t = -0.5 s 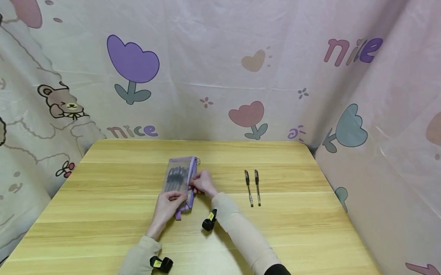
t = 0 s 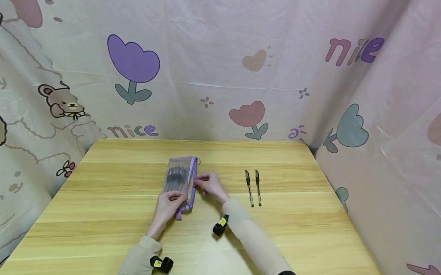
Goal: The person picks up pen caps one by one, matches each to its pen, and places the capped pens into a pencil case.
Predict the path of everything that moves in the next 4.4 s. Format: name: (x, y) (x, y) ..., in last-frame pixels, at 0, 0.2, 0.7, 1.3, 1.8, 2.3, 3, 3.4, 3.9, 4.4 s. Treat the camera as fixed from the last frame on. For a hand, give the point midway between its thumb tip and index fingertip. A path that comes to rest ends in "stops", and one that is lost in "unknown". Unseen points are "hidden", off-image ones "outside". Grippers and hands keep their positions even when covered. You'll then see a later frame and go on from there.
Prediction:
black capped gel pen: (249, 188) (249, 188) (250, 188) (246, 187) (212, 183) (194, 185) (190, 187) hidden hidden hidden
right hand: (190, 182) (212, 181) (243, 184) (241, 186) (206, 180) (187, 182) (184, 185) (187, 183) (247, 180) (253, 187)

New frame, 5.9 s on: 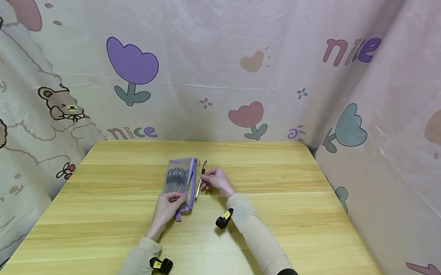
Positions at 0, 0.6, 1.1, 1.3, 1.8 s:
black capped gel pen: (201, 180) (193, 185) (191, 186) (190, 186) hidden
right hand: (195, 180) (185, 185) stops

